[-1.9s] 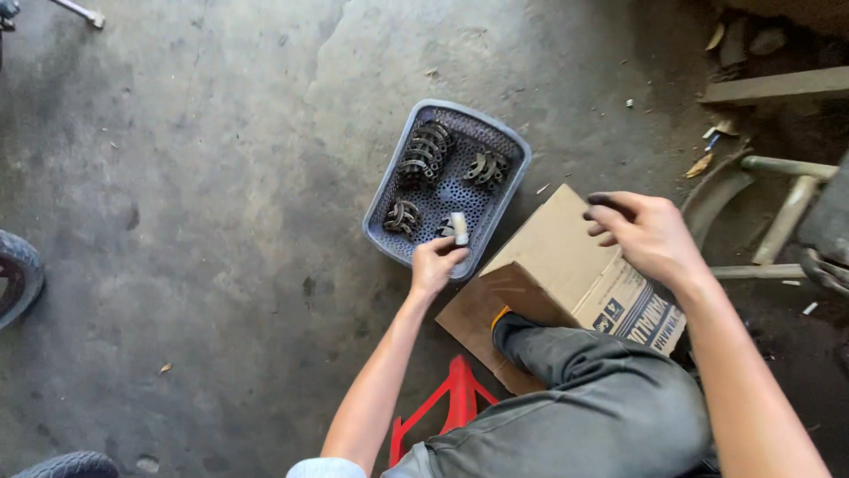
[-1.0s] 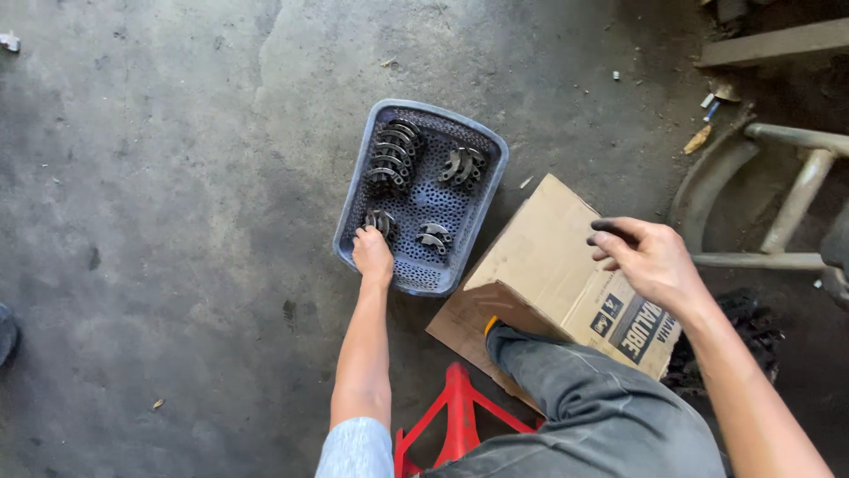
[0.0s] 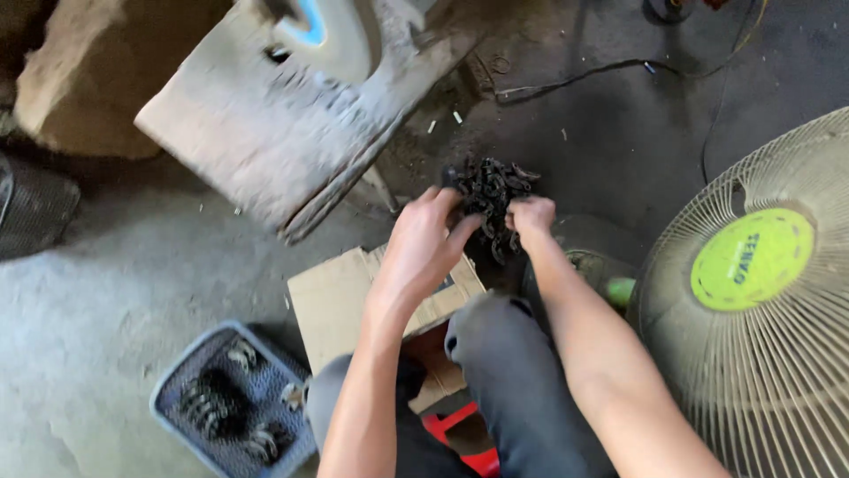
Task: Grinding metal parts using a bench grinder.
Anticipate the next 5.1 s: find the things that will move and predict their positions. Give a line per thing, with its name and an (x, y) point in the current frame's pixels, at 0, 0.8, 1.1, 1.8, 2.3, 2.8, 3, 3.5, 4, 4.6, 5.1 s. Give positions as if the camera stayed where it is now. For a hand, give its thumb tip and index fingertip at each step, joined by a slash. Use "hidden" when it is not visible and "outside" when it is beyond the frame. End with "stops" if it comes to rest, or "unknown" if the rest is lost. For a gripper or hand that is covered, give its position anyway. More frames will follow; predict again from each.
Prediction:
curved metal clutch shoe with grey lining: hidden (523, 193) (498, 210) (521, 248) (521, 239) (506, 217) (498, 205) (463, 155) (383, 138) (358, 135) (360, 139)
left hand: (477, 222)/(461, 210) (472, 250)/(455, 229) (470, 250)/(454, 231) (474, 237)/(458, 220) (475, 242)/(458, 221) (473, 241)/(454, 213) (470, 232)/(452, 211) (435, 197)/(407, 163) (370, 162)/(362, 153) (349, 143)/(341, 140) (351, 145)/(345, 141)
right hand: (507, 201)/(508, 202) (498, 199)/(509, 198) (509, 211)/(507, 210) (533, 248)/(534, 247) (521, 236)/(523, 233) (501, 245)/(519, 252) (520, 233)/(529, 245) (466, 164)/(465, 161) (401, 140)/(395, 136) (383, 124)/(373, 124) (386, 125)/(376, 126)

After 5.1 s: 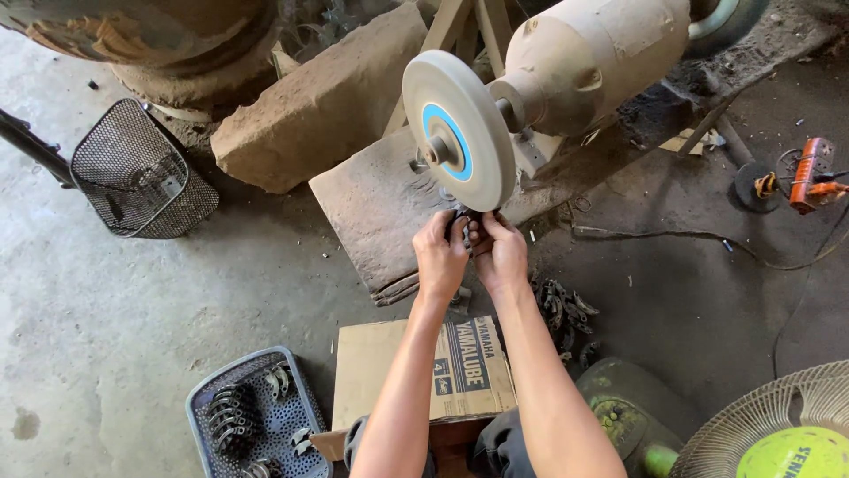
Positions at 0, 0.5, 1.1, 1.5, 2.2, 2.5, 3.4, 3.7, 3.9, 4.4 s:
left hand: (459, 220)/(455, 215) (456, 223)/(452, 218) (462, 223)/(456, 218) (459, 229)/(453, 224) (457, 233)/(452, 228) (457, 236)/(452, 230) (463, 244)/(462, 239) (458, 246)/(458, 241) (460, 244)/(458, 241) (454, 240)/(454, 236)
right hand: (489, 208)/(480, 206) (484, 209)/(477, 206) (490, 207)/(483, 204) (482, 210)/(479, 204) (480, 211)/(475, 204) (479, 213)/(476, 205) stops

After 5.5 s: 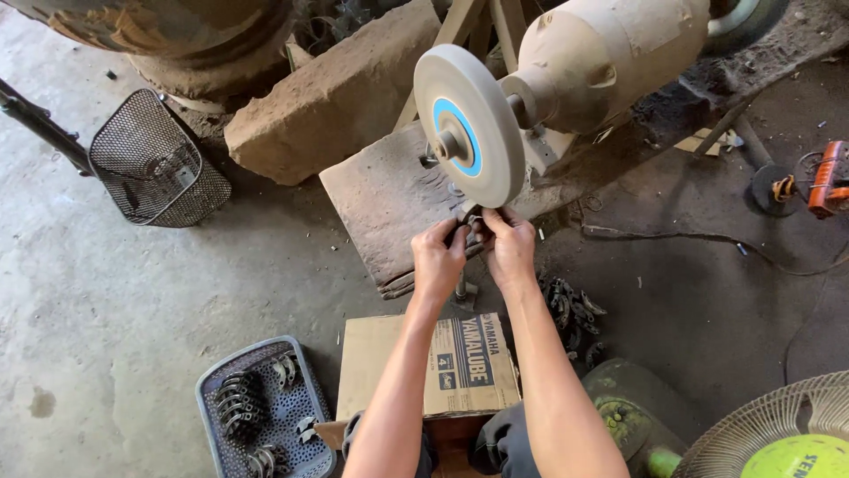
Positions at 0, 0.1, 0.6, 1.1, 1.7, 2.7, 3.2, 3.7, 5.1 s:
curved metal clutch shoe with grey lining: (468, 211) (467, 209) (460, 213) (479, 214) (499, 212) (497, 211) (477, 213) (468, 205) (459, 207)
left hand: (464, 229)/(460, 222) (462, 228)/(459, 221) (455, 232)/(451, 223) (468, 220)/(462, 216) (489, 210)/(485, 208) (488, 219)/(483, 210) (462, 228)/(457, 217) (457, 223)/(453, 213) (447, 230)/(447, 226)
right hand: (484, 207)/(479, 199) (485, 206)/(480, 200) (476, 209)/(470, 203) (497, 209)/(491, 205) (519, 196)/(511, 191) (521, 200)/(512, 195) (492, 214)/(489, 206) (485, 207)/(481, 195) (472, 209)/(466, 204)

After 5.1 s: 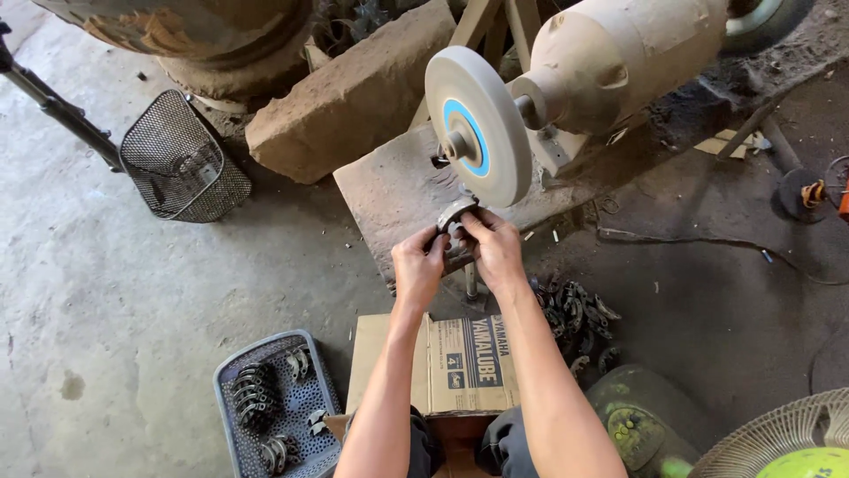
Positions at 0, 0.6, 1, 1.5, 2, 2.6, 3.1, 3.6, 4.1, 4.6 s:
curved metal clutch shoe with grey lining: (456, 212) (470, 215) (497, 213) (474, 219) (476, 217) (468, 214) (362, 306) (279, 381) (248, 357) (232, 361)
left hand: (444, 236)/(445, 231) (454, 229)/(451, 225) (475, 214)/(477, 216) (466, 238)/(468, 244) (457, 227)/(457, 212) (450, 236)/(450, 223) (379, 335)/(381, 319) (295, 383)/(294, 383) (261, 351)/(260, 356) (249, 347)/(253, 357)
right hand: (470, 215)/(464, 210) (483, 217)/(473, 214) (509, 217)/(501, 217) (487, 212)/(480, 211) (492, 215)/(482, 213) (482, 212)/(474, 208) (372, 301)/(369, 313) (310, 353)/(313, 344) (326, 330)/(329, 324) (333, 329)/(336, 323)

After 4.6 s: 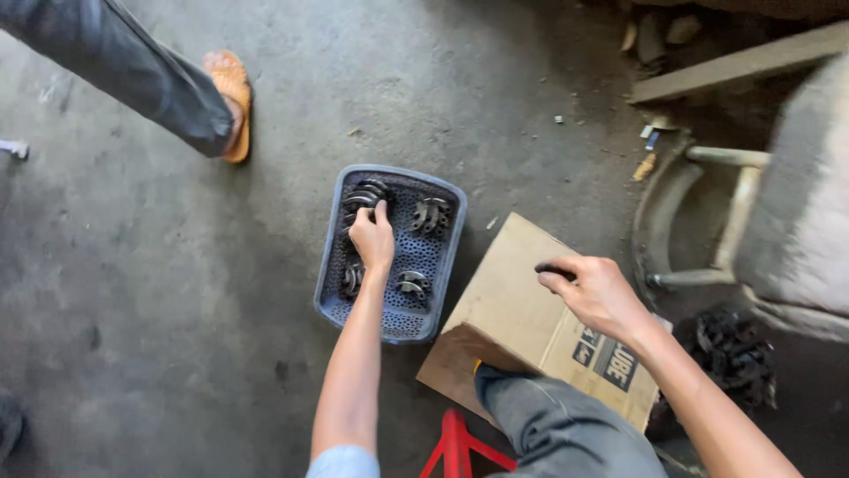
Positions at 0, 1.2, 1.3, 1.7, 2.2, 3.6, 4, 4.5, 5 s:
curved metal clutch shoe with yellowish lining: hidden hidden hidden (708, 390) hidden outside outside outside outside
left hand: (387, 202)/(381, 212) outside outside outside outside outside outside outside outside
right hand: (547, 277)/(544, 267) (723, 397)/(721, 400) (715, 385)/(714, 396) (692, 382)/(695, 391) (757, 407)/(752, 430) outside outside outside outside

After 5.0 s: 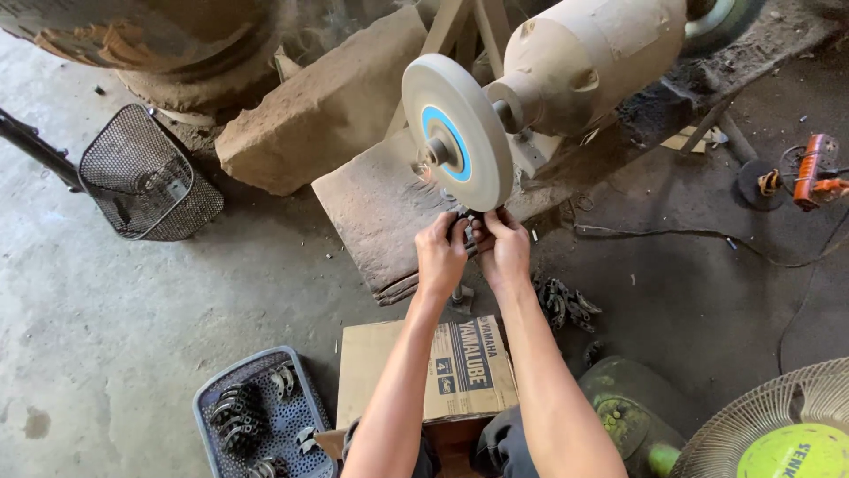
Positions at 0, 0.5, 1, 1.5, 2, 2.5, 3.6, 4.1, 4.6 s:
left hand: (460, 221)/(457, 218) (462, 226)/(458, 223) (457, 231)/(453, 229) (449, 237)/(447, 231) (465, 237)/(465, 234) (455, 234)/(454, 232) (450, 236)/(447, 238) (450, 235)/(449, 226) (449, 230)/(447, 222)
right hand: (489, 207)/(484, 202) (489, 207)/(486, 200) (479, 209)/(475, 202) (472, 211)/(467, 206) (478, 211)/(471, 206) (477, 208)/(471, 203) (471, 213)/(463, 210) (473, 216)/(466, 208) (476, 212)/(469, 207)

